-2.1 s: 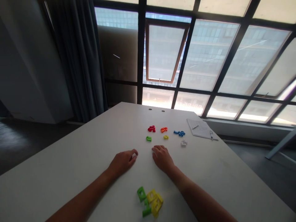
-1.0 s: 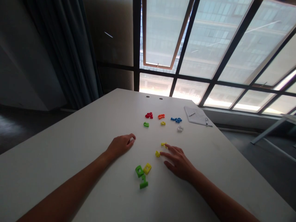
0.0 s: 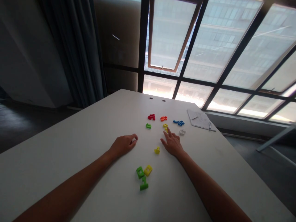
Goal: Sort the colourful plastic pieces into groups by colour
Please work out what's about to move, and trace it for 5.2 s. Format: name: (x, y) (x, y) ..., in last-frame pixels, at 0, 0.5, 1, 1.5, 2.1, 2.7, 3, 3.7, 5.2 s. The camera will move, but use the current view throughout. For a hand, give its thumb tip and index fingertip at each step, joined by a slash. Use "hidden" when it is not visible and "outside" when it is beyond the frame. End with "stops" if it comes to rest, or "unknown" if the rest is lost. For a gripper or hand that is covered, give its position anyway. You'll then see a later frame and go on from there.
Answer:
yellow plastic bolt: (157, 150) (157, 150) (157, 151) (152, 148) (166, 138) (167, 137) stops
yellow square plastic nut: (148, 170) (148, 170) (148, 170) (148, 170) (148, 170) (148, 170) (148, 170) (150, 165) (166, 139)
right hand: (162, 139)/(164, 132) (163, 139)/(165, 133) (159, 152)/(158, 153) (156, 155)/(151, 147) (166, 141)/(163, 138) (168, 140)/(165, 136) (167, 141)/(163, 138) (150, 162)/(148, 161) (168, 140)/(166, 138)

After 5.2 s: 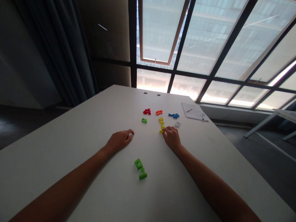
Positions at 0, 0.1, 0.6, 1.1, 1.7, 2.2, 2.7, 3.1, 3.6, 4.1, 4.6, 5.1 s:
green square plastic nut: (138, 164) (138, 164) (138, 164) (137, 164) (150, 135) (150, 133) (150, 134) (151, 135) (146, 122) stops
green plastic bolt: (143, 174) (143, 174) (143, 174) (143, 174) (143, 174) (143, 174) (143, 174) (143, 174) (143, 174) (143, 174) (143, 174) (150, 144)
right hand: (164, 132)/(162, 131) (165, 131)/(163, 129) (147, 159)/(139, 162) (147, 162)/(136, 167) (149, 147)/(148, 136) (151, 145)/(149, 139) (152, 144)/(149, 138) (152, 143)/(151, 142) (151, 144)/(149, 136) (144, 165)/(141, 158) (145, 165)/(142, 158) (149, 146)/(149, 143)

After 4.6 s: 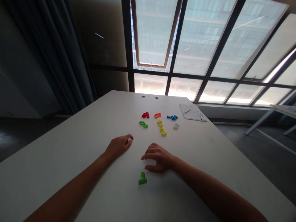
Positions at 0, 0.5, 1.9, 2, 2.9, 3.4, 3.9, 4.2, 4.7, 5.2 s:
green plastic bolt: (142, 179) (150, 147) (145, 132) (145, 133) (143, 128) stops
left hand: (131, 140)/(132, 140) (131, 141)/(132, 140) (131, 140)/(132, 140) (131, 141)/(132, 140) (131, 141)/(132, 140) (130, 141)/(132, 140) (130, 141)/(132, 140) (130, 141)/(132, 140) (130, 141)/(131, 140) (145, 163)/(147, 143)
right hand: (145, 170)/(141, 162) (149, 150)/(148, 146) (148, 143)/(146, 135) (148, 144)/(146, 136) (146, 138)/(144, 135) (163, 131)/(163, 133) (167, 144)/(168, 148) (168, 137)/(168, 131) (167, 139)/(167, 133) (152, 156)/(153, 140)

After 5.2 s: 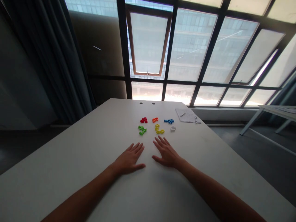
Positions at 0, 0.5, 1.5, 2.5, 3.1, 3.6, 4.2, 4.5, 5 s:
red plastic pieces: (144, 120) (144, 120) (144, 120) (144, 120) (148, 120) (149, 126) (150, 132) (145, 135) (149, 135)
orange plastic pieces: (155, 120) (155, 120) (155, 120) (155, 120) (155, 120) (155, 120) (157, 126) (153, 128) (153, 128)
blue plastic pieces: (169, 121) (169, 121) (169, 121) (169, 121) (163, 121) (158, 122) (160, 128) (161, 132) (161, 132)
white plastic pieces: (173, 129) (173, 129) (173, 129) (173, 129) (173, 129) (168, 130) (168, 138) (168, 140) (166, 139)
left hand: (145, 164)/(146, 146) (145, 164)/(146, 146) (144, 163)/(146, 146) (148, 132)/(145, 121) (151, 118)/(150, 115) (158, 121)/(158, 119) (155, 127)/(155, 127) (145, 129)/(146, 126) (148, 149)/(150, 128)

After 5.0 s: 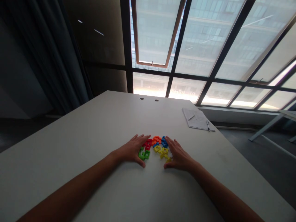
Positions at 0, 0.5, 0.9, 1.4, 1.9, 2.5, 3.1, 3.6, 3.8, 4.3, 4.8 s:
red plastic pieces: (148, 144) (149, 147) (151, 149) (153, 150) (154, 151) (155, 151) (139, 146) (122, 145) (110, 143) (104, 143) (106, 144)
orange plastic pieces: (156, 140) (156, 140) (156, 140) (156, 140) (154, 138) (158, 145) (153, 144) (130, 141) (118, 140) (114, 137) (115, 138)
blue plastic pieces: (163, 142) (157, 151) (156, 157) (159, 152) (158, 151) (163, 146) (158, 151) (133, 151) (131, 149) (125, 146) (120, 143)
white plastic pieces: (170, 155) hidden hidden hidden (167, 164) (168, 161) (164, 160) hidden hidden hidden (124, 149)
left hand: (144, 168)/(150, 136) (146, 173)/(152, 140) (150, 184)/(156, 148) (154, 165)/(155, 141) (155, 148)/(155, 132) (163, 151)/(167, 143) (153, 221)/(145, 214) (152, 214)/(146, 212) (150, 211)/(147, 213) (151, 215)/(147, 216) (149, 211)/(142, 206)
right hand: (163, 168)/(164, 137) (157, 176)/(156, 143) (154, 176)/(153, 148) (156, 164)/(159, 142) (163, 147)/(168, 133) (168, 146)/(173, 132) (158, 178)/(157, 141) (127, 168)/(126, 141) (108, 158)/(113, 137) (101, 179)/(103, 143) (148, 164)/(143, 152)

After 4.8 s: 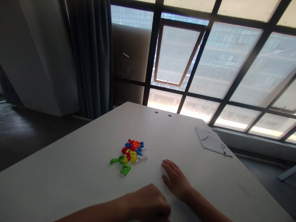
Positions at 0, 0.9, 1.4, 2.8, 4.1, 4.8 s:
left hand: outside/(159, 217) (163, 189)/(159, 194) (165, 202)/(170, 173) (165, 206)/(169, 177) stops
right hand: (164, 176)/(160, 163) (188, 202)/(184, 180) (181, 211)/(184, 176) unknown

